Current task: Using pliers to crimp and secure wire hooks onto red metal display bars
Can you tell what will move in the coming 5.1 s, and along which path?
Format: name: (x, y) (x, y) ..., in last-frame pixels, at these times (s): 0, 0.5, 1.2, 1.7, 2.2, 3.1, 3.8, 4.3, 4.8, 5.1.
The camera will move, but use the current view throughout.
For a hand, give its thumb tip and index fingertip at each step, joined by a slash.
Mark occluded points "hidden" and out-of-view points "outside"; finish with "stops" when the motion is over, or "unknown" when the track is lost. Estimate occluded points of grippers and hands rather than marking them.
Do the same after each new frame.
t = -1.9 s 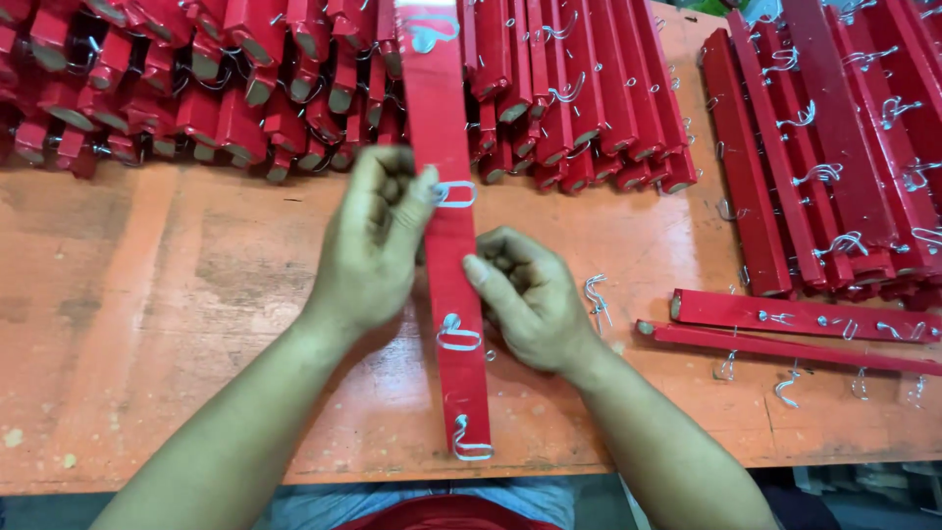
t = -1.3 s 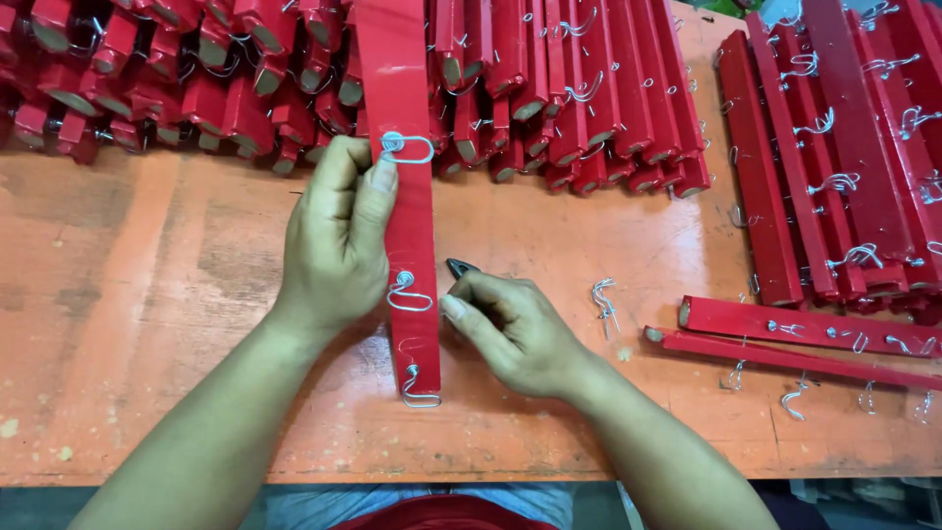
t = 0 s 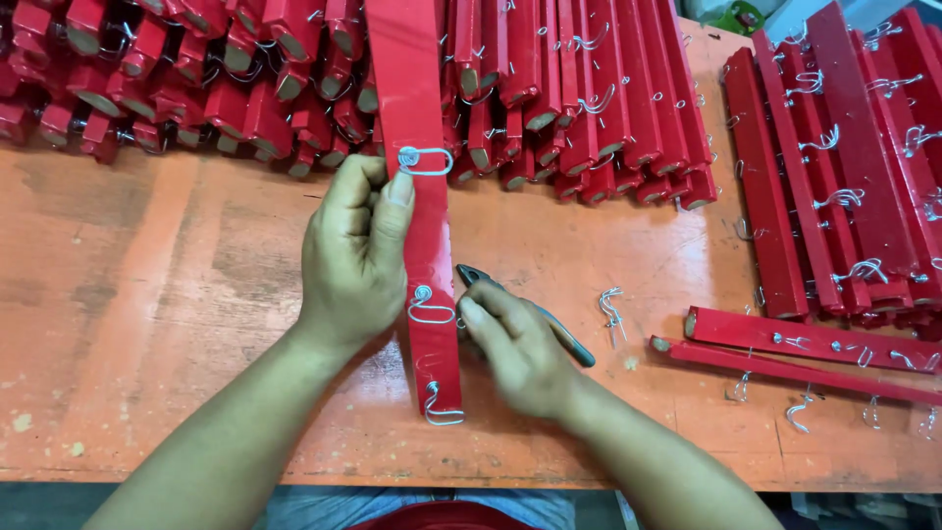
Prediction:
red bar with wire hooks: (417, 162) (426, 168) (414, 160) (415, 161) (412, 160) (408, 155) (403, 157) (401, 156) (401, 155) (389, 145)
left hand: (404, 182)/(415, 199) (408, 181)/(425, 212) (401, 182)/(409, 199) (400, 179)/(421, 207) (399, 183)/(407, 199) (395, 174)/(408, 202) (389, 177)/(400, 197) (391, 175)/(401, 198) (388, 178)/(399, 199) (375, 165)/(389, 193)
right hand: (460, 308)/(453, 333) (464, 364)/(465, 356) (461, 319)/(457, 341) (466, 354)/(455, 346) (462, 310)/(457, 335) (465, 330)/(455, 344) (474, 313)/(464, 330) (475, 305)/(467, 327) (473, 302)/(466, 319) (489, 295)/(466, 316)

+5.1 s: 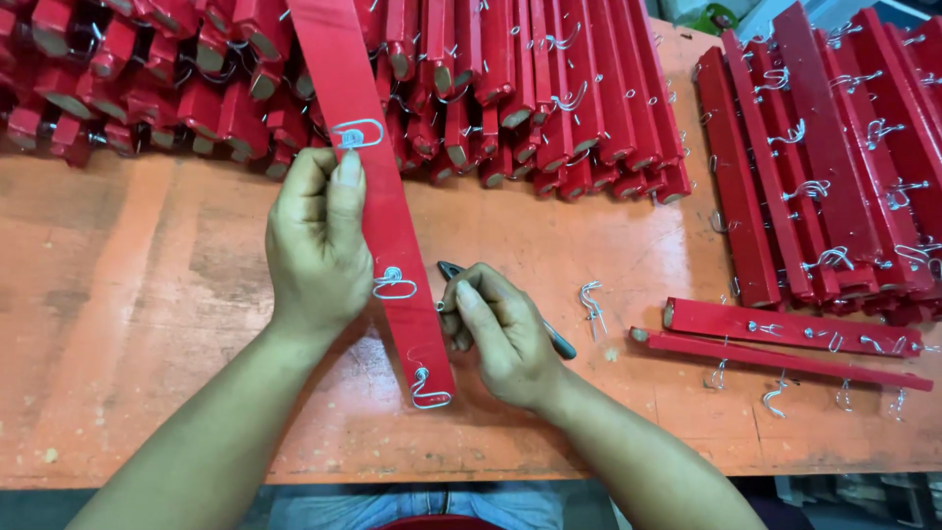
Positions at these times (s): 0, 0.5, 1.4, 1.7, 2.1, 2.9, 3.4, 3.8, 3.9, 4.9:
red bar with wire hooks: (359, 141) (384, 150) (482, 252) (464, 271) (297, 142) (546, 32) outside outside outside outside
left hand: (345, 161)/(362, 190) (368, 174)/(380, 191) (457, 253)/(450, 288) (456, 289)/(438, 269) (370, 184)/(412, 233) (516, 136)/(520, 73) (559, 106)/(570, 61) (550, 114)/(564, 66) (554, 106)/(562, 63) (620, 115)/(634, 60)
right hand: (465, 289)/(444, 311) (451, 299)/(444, 323) (573, 176)/(596, 129) (575, 193)/(572, 172) (541, 272)/(552, 251) (577, 217)/(595, 193) (593, 49)/(608, 54) (564, 24)/(587, 45) (565, 25)/(590, 49) (630, 156)/(662, 112)

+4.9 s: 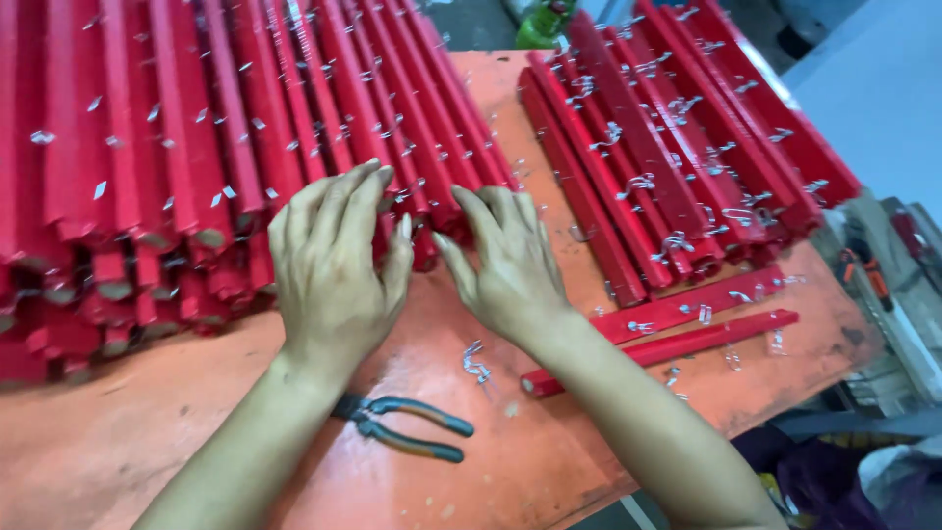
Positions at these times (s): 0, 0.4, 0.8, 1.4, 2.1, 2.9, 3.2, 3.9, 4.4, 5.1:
red bar with wire hooks: (637, 130) (637, 130) (641, 112) (658, 86) (509, 235) (397, 428) (403, 488) outside outside outside
left hand: (400, 224)/(388, 174) (598, 209)/(602, 150) (661, 190)/(661, 156) (644, 168)/(656, 122) (503, 240)/(481, 255) (419, 502)/(373, 501) (300, 389)/(297, 356) (255, 388)/(265, 328) (232, 420)/(262, 329) (248, 420)/(270, 336)
right hand: (440, 242)/(454, 193) (650, 204)/(672, 174) (671, 175)/(679, 170) (693, 181)/(705, 172) (660, 235)/(683, 210) (429, 312)/(410, 312) (390, 381)/(383, 382) (338, 486)/(329, 435) outside/(297, 498) outside/(284, 496)

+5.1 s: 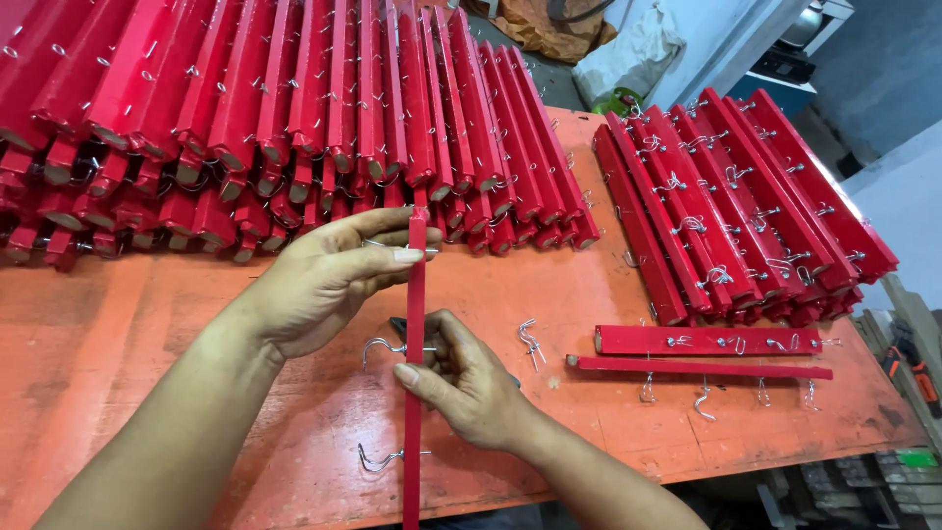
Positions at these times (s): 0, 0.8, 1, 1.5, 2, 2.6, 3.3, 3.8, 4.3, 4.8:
red bar with wire hooks: (412, 449) (416, 450) (412, 457) (393, 468) (390, 471) (392, 463) (380, 470) (381, 467) (393, 470) (384, 460)
pliers with teal and orange handles: (439, 347) (439, 347) (439, 347) (439, 347) (439, 347) (450, 350) (476, 328) (493, 301) (478, 296) (438, 328)
left hand: (410, 260)/(427, 220) (407, 291)/(427, 227) (401, 298)/(425, 233) (393, 296)/(412, 245) (409, 300)/(393, 260) (400, 289)/(397, 240) (389, 293)/(389, 240) (397, 294)/(391, 248) (410, 298)/(404, 251) (386, 284)/(377, 249)
right hand: (400, 367)/(400, 344) (403, 374)/(395, 339) (401, 381)/(412, 365) (379, 401)/(379, 359) (374, 411)/(381, 373) (436, 378)/(456, 343) (463, 318)/(473, 330) (499, 313)/(498, 329) (490, 302)/(489, 322) (441, 290)/(447, 372)

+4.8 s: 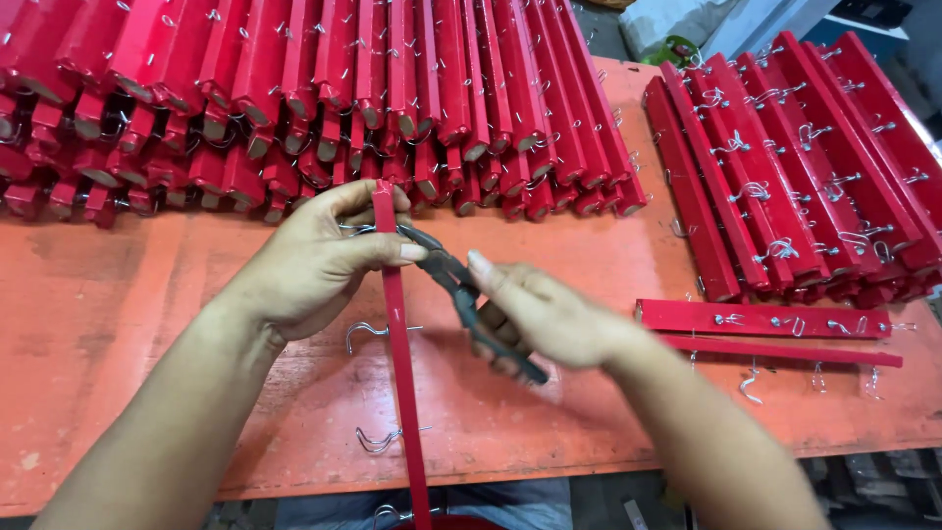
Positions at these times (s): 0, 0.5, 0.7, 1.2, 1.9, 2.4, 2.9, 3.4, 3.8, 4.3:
red bar with wire hooks: (411, 430) (425, 421) (431, 416) (455, 412) (454, 424) (447, 425) (445, 428) (444, 435) (438, 435) (431, 441)
pliers with teal and orange handles: (468, 297) (458, 302) (472, 304) (493, 317) (495, 335) (477, 353) (476, 356) (477, 361) (471, 355) (462, 353)
left hand: (416, 250)/(406, 212) (438, 224)/(429, 199) (443, 213)/(440, 185) (428, 312)/(417, 258) (429, 340)/(419, 316) (420, 329)/(394, 339) (428, 340)/(404, 353) (446, 376)/(434, 284) (445, 387)/(454, 309) (472, 371)/(462, 328)
right hand: (474, 258)/(477, 344) (468, 286)/(427, 307) (471, 302)/(448, 312) (462, 355)/(459, 325) (460, 369)/(459, 333) (447, 384)/(430, 356) (443, 388)/(448, 372) (447, 397)/(434, 368) (440, 404)/(438, 359) (435, 414)/(418, 362)

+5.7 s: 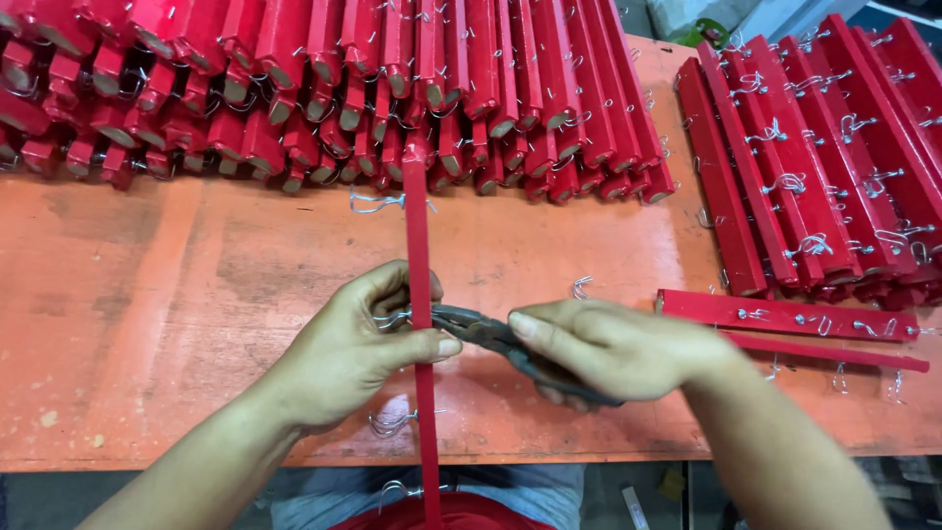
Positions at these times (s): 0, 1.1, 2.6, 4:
red bar with wire hooks: (427, 414) (452, 354) (519, 170) (455, 147)
pliers with teal and orange handles: (514, 344) (491, 325) (551, 250) (549, 300)
left hand: (457, 345)/(437, 306) (467, 218)/(453, 161) (510, 310)/(515, 238) (498, 293)/(480, 242)
right hand: (512, 325)/(542, 381) (446, 398)/(459, 356) (494, 325)/(514, 269) (563, 287)/(592, 346)

